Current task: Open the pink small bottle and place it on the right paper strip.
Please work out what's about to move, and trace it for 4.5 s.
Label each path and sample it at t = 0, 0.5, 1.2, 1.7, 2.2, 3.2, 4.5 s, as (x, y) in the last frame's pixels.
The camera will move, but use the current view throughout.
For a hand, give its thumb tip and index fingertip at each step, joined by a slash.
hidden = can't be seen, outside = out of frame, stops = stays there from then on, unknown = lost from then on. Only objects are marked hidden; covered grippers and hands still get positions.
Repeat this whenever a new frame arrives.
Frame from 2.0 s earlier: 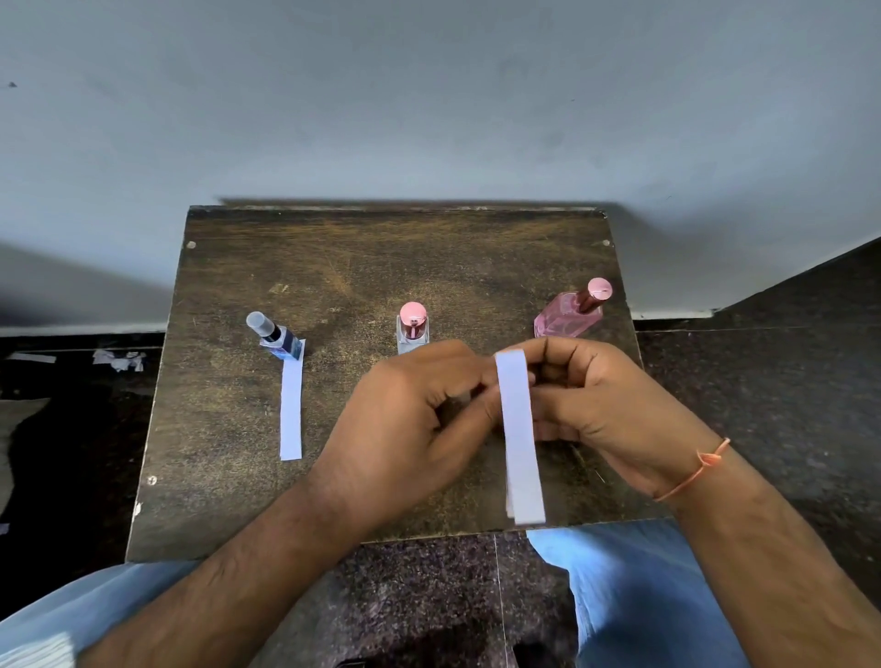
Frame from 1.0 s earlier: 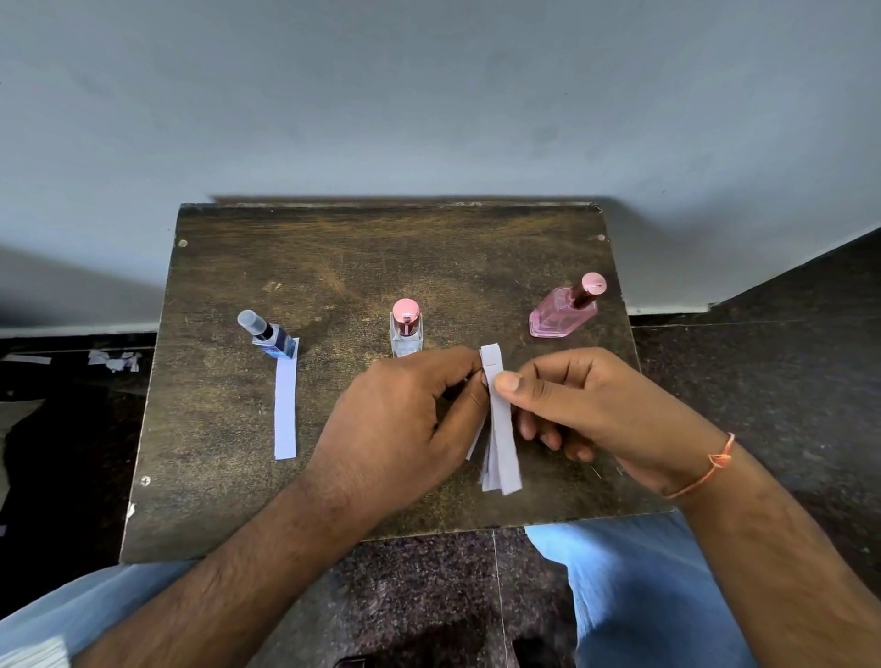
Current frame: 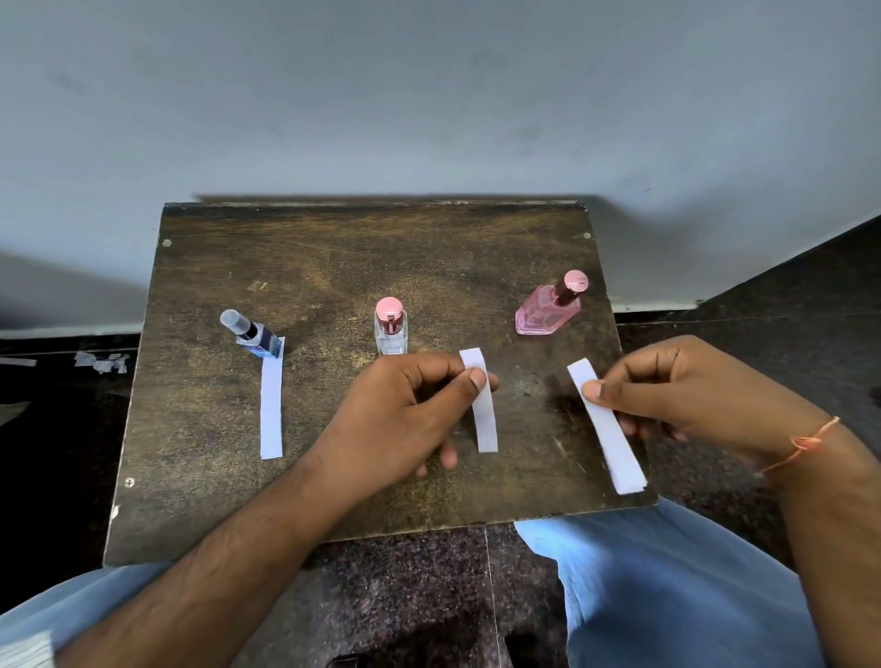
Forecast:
pink glass perfume bottle: (545, 310) (545, 310) (538, 346) (485, 394) (494, 408) (471, 391) (562, 393)
metallic pink bottle cap: (571, 287) (571, 287) (563, 312) (513, 359) (542, 284) (505, 274) (505, 274)
single white paper strip: (480, 401) (479, 425) (473, 412) (459, 364) (458, 432) (442, 365) (460, 451)
left hand: (475, 375)/(490, 389) (480, 388)/(464, 372) (471, 400)/(486, 370) (496, 417)/(494, 382) (498, 436)/(494, 416) (478, 424)/(481, 393) (462, 424)/(415, 431)
right hand: (586, 390)/(602, 419) (586, 356)/(625, 349) (547, 360)/(543, 319) (503, 407)/(501, 359) (533, 300)/(533, 277) (503, 332)/(492, 317) (569, 302)/(527, 380)

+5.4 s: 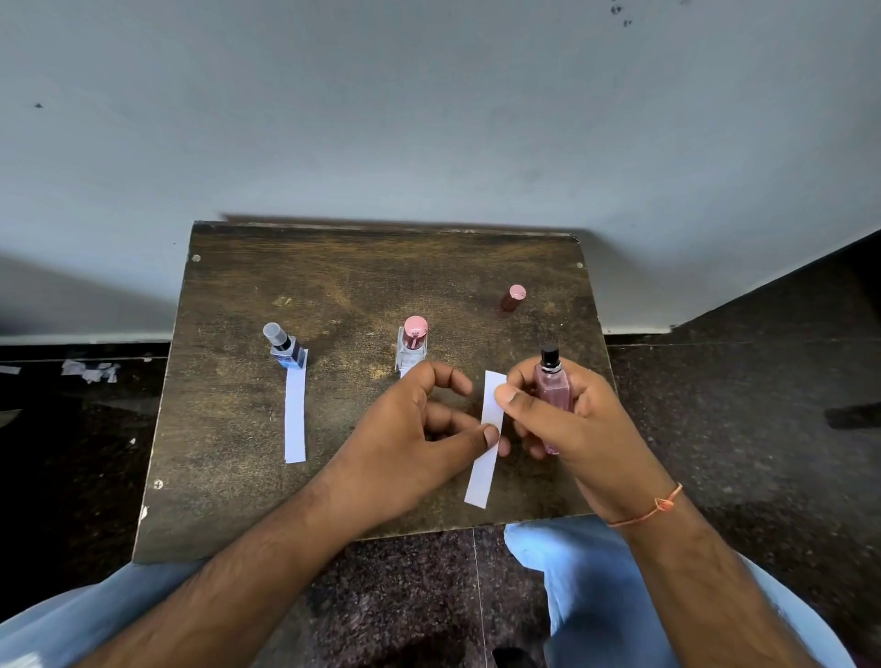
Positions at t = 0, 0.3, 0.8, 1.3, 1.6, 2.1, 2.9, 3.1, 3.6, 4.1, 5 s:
pink glass perfume bottle: (553, 395) (585, 396) (616, 395) (603, 413) (563, 390) (546, 381) (559, 388) (548, 391) (551, 382) (522, 404) (530, 407)
single white paper strip: (486, 439) (487, 446) (483, 434) (484, 435) (484, 435) (484, 432) (484, 426) (484, 427) (479, 425) (479, 433) (477, 424)
left hand: (491, 429)/(470, 399) (486, 438)/(494, 430) (480, 428)/(489, 419) (483, 429)/(496, 420) (484, 430)/(493, 422) (482, 427)/(492, 419) (480, 422)/(490, 414) (480, 423)/(488, 416) (477, 421)/(487, 415) (475, 423)/(484, 414) (482, 415)/(481, 364)
right hand: (496, 395)/(506, 401) (570, 333)/(561, 382) (629, 316)/(596, 400) (603, 337)/(576, 426) (577, 333)/(518, 359) (563, 342)/(512, 338) (525, 368)/(513, 347) (521, 377)/(516, 341) (525, 349)/(508, 348) (521, 365)/(494, 338) (532, 365)/(498, 351)

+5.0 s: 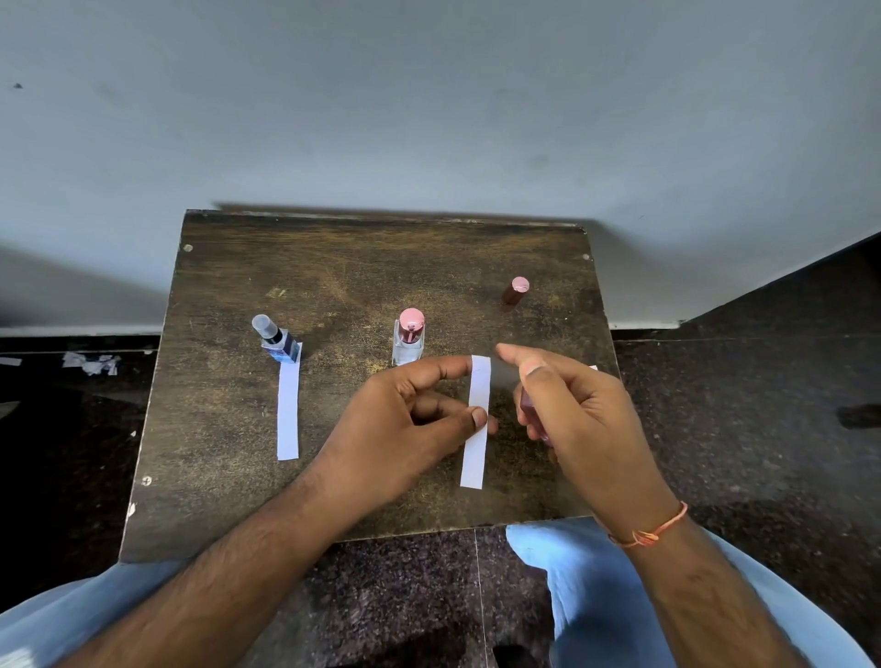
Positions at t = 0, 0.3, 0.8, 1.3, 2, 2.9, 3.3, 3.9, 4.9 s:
pink glass perfume bottle: (531, 405) (556, 391) (569, 405) (573, 409) (584, 396) (593, 395) (599, 371) (529, 382) (514, 375)
metallic pink bottle cap: (516, 291) (516, 291) (516, 291) (516, 291) (516, 291) (516, 291) (516, 291) (516, 291) (542, 308)
single white paper strip: (476, 421) (478, 420) (491, 408) (504, 391) (530, 392) (537, 396) stops
left hand: (481, 413)/(481, 359) (481, 412)/(477, 356) (490, 403)/(488, 349) (498, 390)/(491, 337) (517, 432)/(539, 362) (547, 442)/(554, 370) (547, 413)/(557, 356) (533, 414)/(535, 378) (514, 399)/(518, 362)
right hand: (534, 361)/(498, 346) (509, 356)/(501, 378) (508, 408)/(535, 397) (518, 418)/(547, 405) (534, 405)/(560, 395) (545, 398)/(569, 390) (592, 355)/(592, 346) (573, 308)/(549, 317) (538, 316)/(537, 290)

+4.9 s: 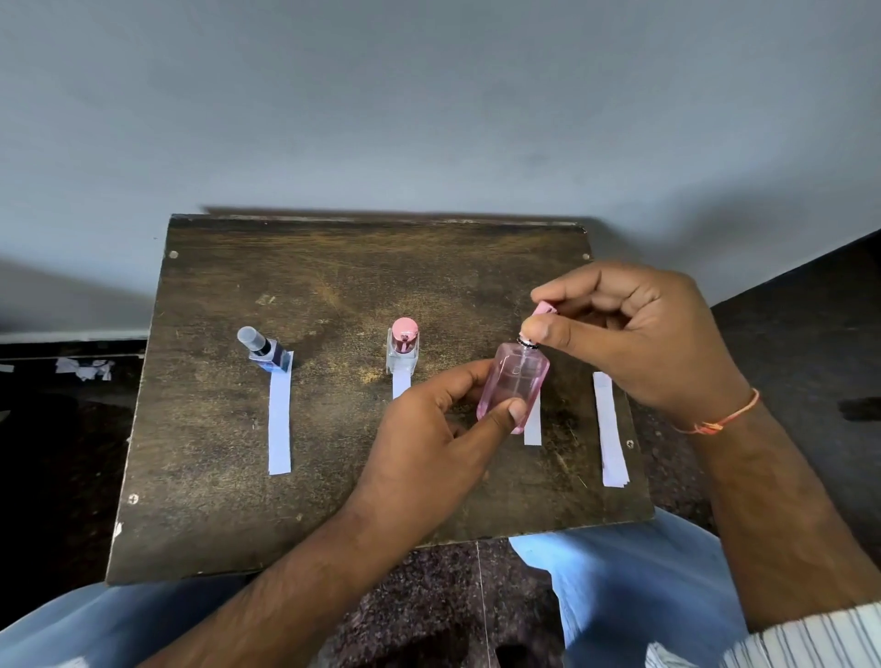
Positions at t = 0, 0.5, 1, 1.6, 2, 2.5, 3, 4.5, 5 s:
pink glass perfume bottle: (512, 383) (528, 376) (576, 328) (545, 345) (539, 344) stops
metallic pink bottle cap: (541, 315) (556, 324) (611, 294) (566, 317) (560, 322) stops
left hand: (513, 409)/(516, 370) (529, 404)/(532, 352) (540, 430)/(552, 375) (539, 449)/(556, 393) (538, 454)/(556, 395) (537, 455)/(554, 396) (537, 456)/(554, 397) (541, 457)/(563, 394) (543, 467)/(571, 411)
right hand: (537, 325)/(536, 296) (549, 352)/(550, 300) (583, 335)/(597, 266) (547, 353)/(552, 299) (542, 354)/(550, 315) (542, 355)/(549, 307) (588, 388)/(589, 346) (601, 391)/(587, 336) (602, 382)/(590, 334)

